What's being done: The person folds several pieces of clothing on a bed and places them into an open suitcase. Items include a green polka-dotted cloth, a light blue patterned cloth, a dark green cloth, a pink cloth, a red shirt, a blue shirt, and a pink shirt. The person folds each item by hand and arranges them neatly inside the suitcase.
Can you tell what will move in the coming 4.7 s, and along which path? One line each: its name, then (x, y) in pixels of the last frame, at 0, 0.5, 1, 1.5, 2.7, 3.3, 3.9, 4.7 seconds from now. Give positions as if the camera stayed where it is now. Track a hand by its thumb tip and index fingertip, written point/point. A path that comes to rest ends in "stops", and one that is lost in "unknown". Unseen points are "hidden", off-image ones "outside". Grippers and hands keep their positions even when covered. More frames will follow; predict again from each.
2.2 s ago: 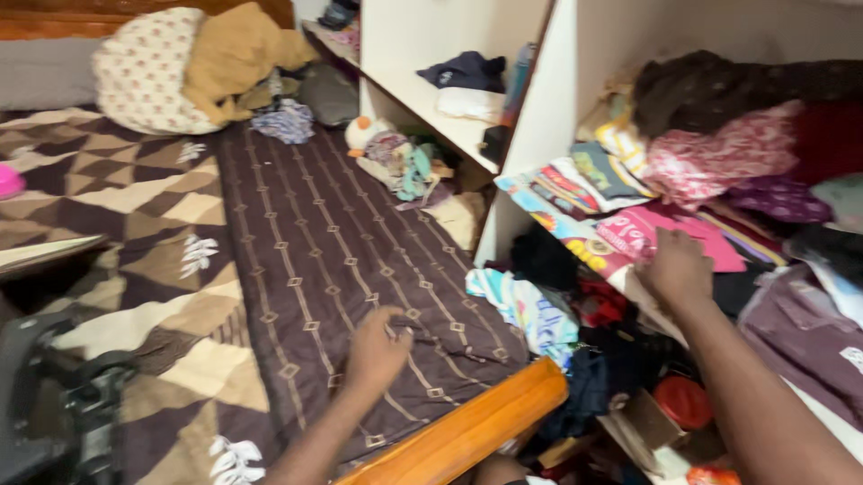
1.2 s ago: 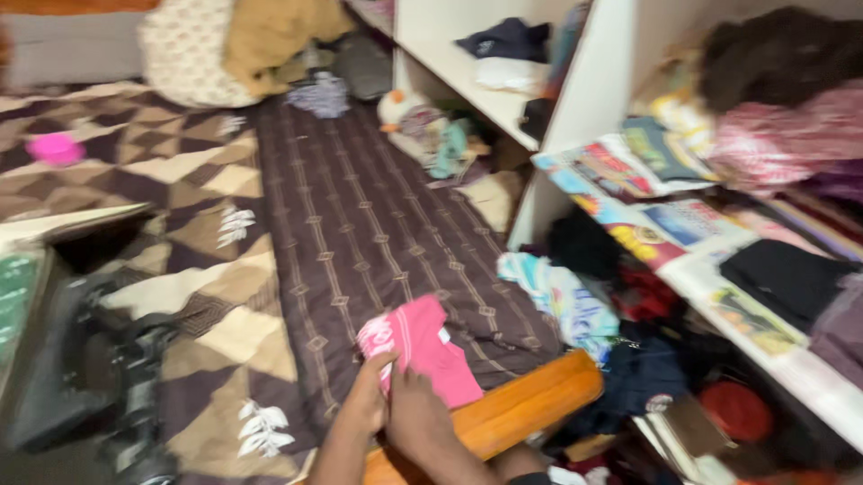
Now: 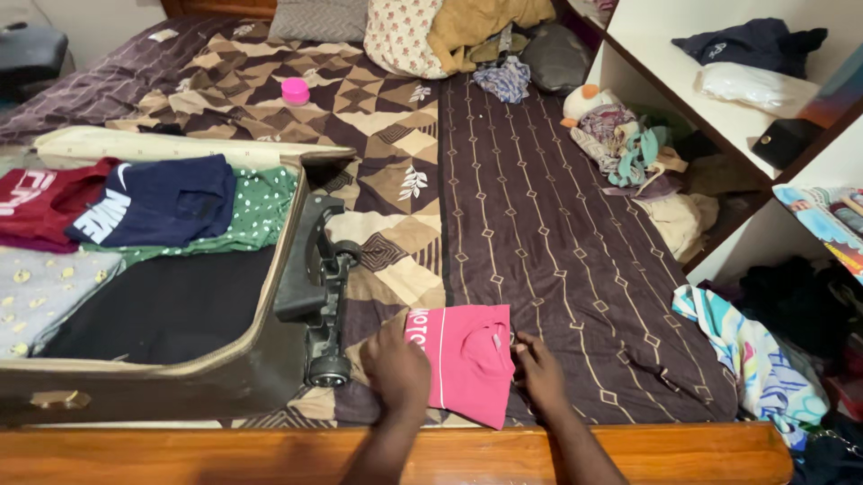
pink MOTORCYCLE t-shirt: (458, 361) (457, 353) (459, 354) (444, 349) (454, 345) (459, 362) (476, 357) (293, 185)
left hand: (425, 343)/(406, 326) (466, 347)/(460, 332) (425, 340)/(426, 322) (392, 331)/(392, 319) (479, 319)/(473, 309) (503, 350)/(492, 323) (422, 365)/(403, 342) (230, 197)/(242, 161)
right hand: (520, 346)/(517, 335) (521, 342)/(516, 333) (498, 321)/(512, 304) (506, 326)/(497, 319) (500, 346)/(493, 337) (524, 320)/(527, 326) (511, 330)/(516, 337) (315, 163)/(307, 142)

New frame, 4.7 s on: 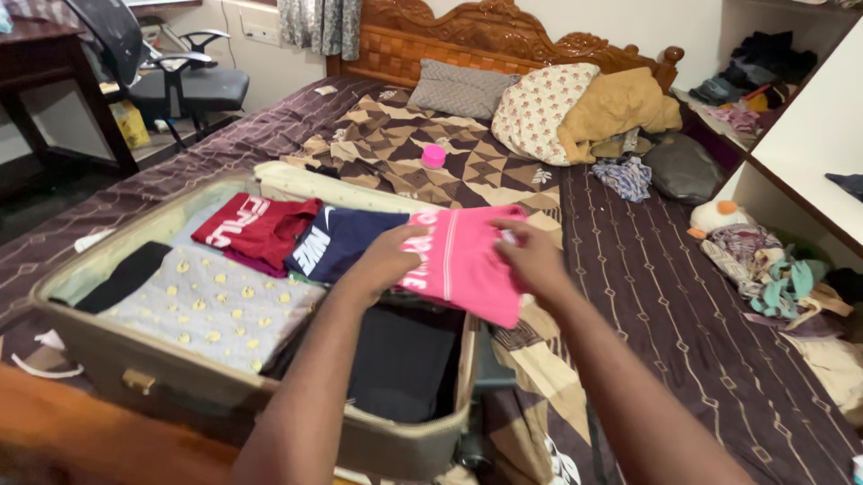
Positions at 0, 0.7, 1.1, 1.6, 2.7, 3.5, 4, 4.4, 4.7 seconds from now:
pink MOTORCYCLE t-shirt: (462, 260) (418, 259) (420, 265) (421, 260) (421, 270) stops
left hand: (420, 265)/(432, 233) (393, 258)/(392, 239) (411, 277)/(392, 241) (395, 273)/(387, 245) (388, 261)/(360, 217) (405, 286)/(382, 258) (474, 341)/(444, 296) (476, 369)/(449, 322) (480, 372)/(458, 325)
right hand: (501, 248)/(493, 227) (429, 248)/(440, 229) (400, 281)/(428, 243) (408, 271)/(412, 248) (385, 289)/(402, 251) (471, 384)/(475, 344) outside outside outside

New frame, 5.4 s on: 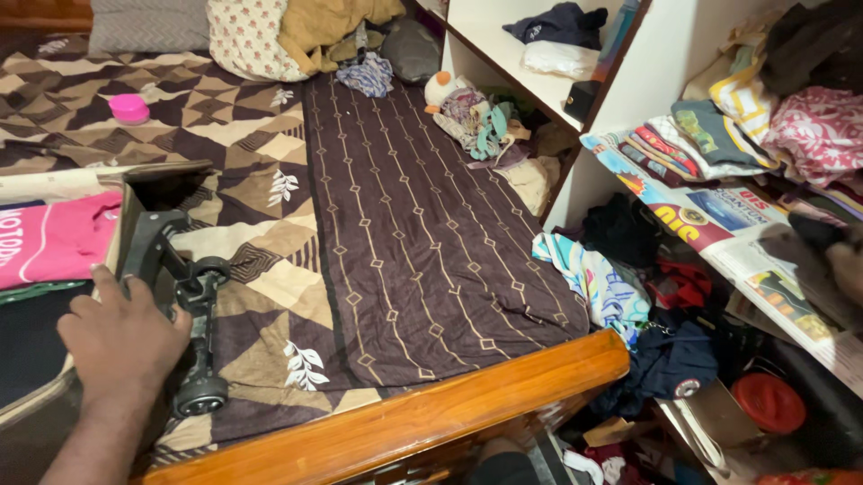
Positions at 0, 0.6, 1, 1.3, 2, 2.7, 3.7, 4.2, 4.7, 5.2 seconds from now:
small folded black garment: (828, 245) (317, 312) (39, 315) outside outside outside outside stops
left hand: (179, 312)/(126, 288) (269, 314)/(289, 300) (7, 323)/(49, 303) outside outside outside (66, 323)/(59, 275) (84, 326)/(58, 276) (104, 321)/(62, 294) (225, 326)/(156, 287)
right hand: (796, 255)/(813, 235) (399, 271)/(373, 277) (142, 253)/(103, 267) (38, 268)/(44, 295) (59, 336)/(61, 352) (64, 349)/(71, 365) (37, 312)/(44, 330) (6, 288)/(26, 294) (70, 423)/(26, 379) (373, 359)/(376, 335)

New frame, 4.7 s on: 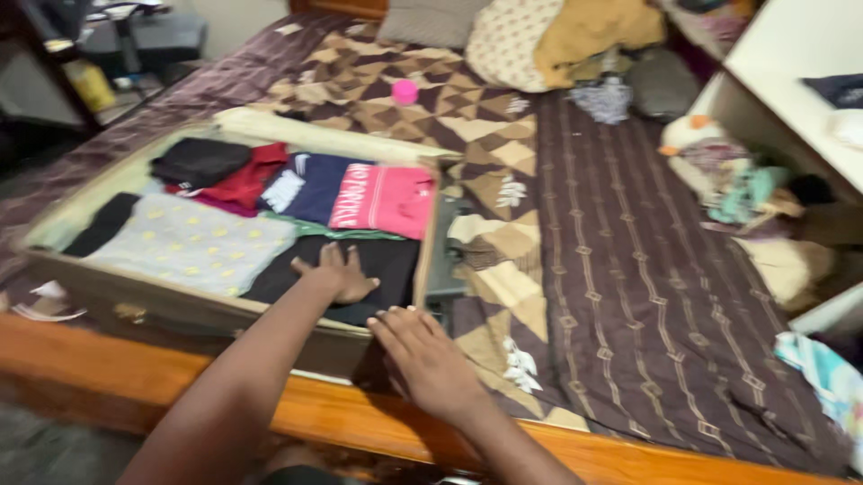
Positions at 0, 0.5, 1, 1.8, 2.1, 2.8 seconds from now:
left hand: (378, 278)/(354, 246) (479, 322)/(442, 271) (617, 419)/(594, 367) (630, 467)/(619, 387) (626, 466)/(619, 387) (599, 396)/(620, 380)
right hand: (386, 362)/(376, 319) (587, 403)/(595, 381) (683, 451)/(688, 433) outside outside outside

